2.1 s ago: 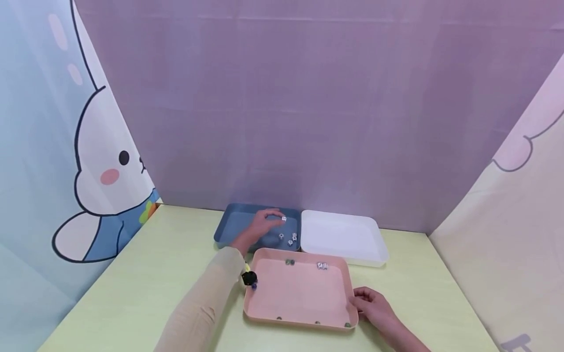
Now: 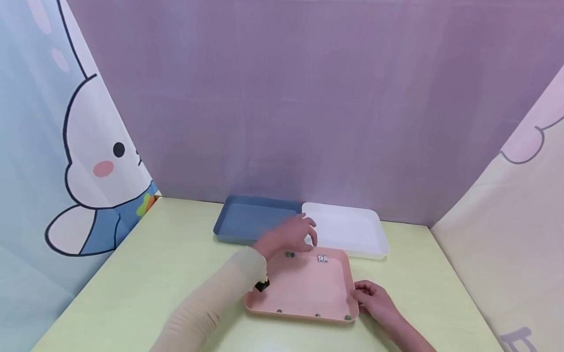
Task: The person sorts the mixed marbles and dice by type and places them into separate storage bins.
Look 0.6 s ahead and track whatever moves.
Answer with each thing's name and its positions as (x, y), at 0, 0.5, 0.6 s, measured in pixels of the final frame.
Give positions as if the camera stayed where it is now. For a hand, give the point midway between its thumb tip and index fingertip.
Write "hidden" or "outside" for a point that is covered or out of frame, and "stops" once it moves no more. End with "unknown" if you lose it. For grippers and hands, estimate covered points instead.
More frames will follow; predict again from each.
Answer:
left hand: (312, 247) (314, 258) (314, 260)

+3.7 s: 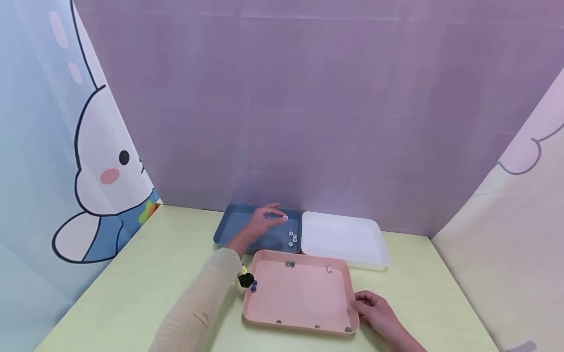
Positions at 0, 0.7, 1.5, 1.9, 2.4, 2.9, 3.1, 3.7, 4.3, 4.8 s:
white die: (285, 217) (283, 216) (280, 238) stops
white die: (330, 269) (330, 269) (330, 269) (330, 269) (330, 269) (330, 269) (331, 269) (328, 269) (324, 257) (308, 241)
left hand: (285, 218) (283, 217) (284, 217) (304, 232) (325, 260) (330, 266) (328, 269) (325, 269) (322, 258) (308, 242)

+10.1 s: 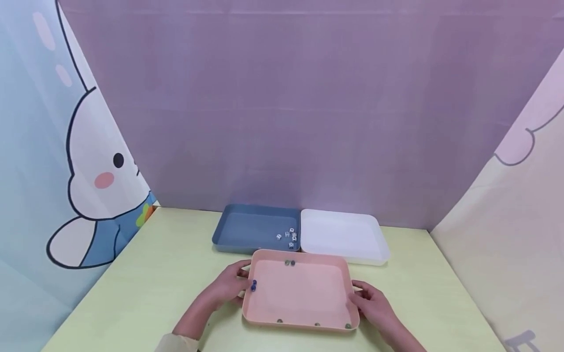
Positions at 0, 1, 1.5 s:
right hand: (348, 290) (309, 261) (264, 276)

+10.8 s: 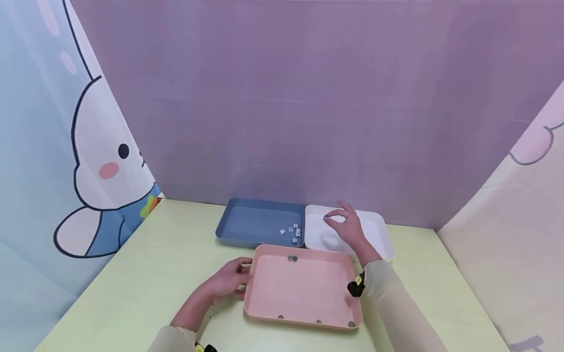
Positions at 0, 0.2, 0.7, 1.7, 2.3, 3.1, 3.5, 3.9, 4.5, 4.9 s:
blue marble: (325, 217) (327, 215) (329, 216) hidden (341, 230) stops
greenish glass marble: (290, 258) (290, 258) (290, 258) (290, 258) (290, 258) (290, 259) (290, 260) (290, 260) (288, 251) (293, 242)
right hand: (325, 219) (326, 218) (328, 218) (320, 224) (295, 239) (289, 259) (288, 260) (288, 261) (286, 255) (291, 243)

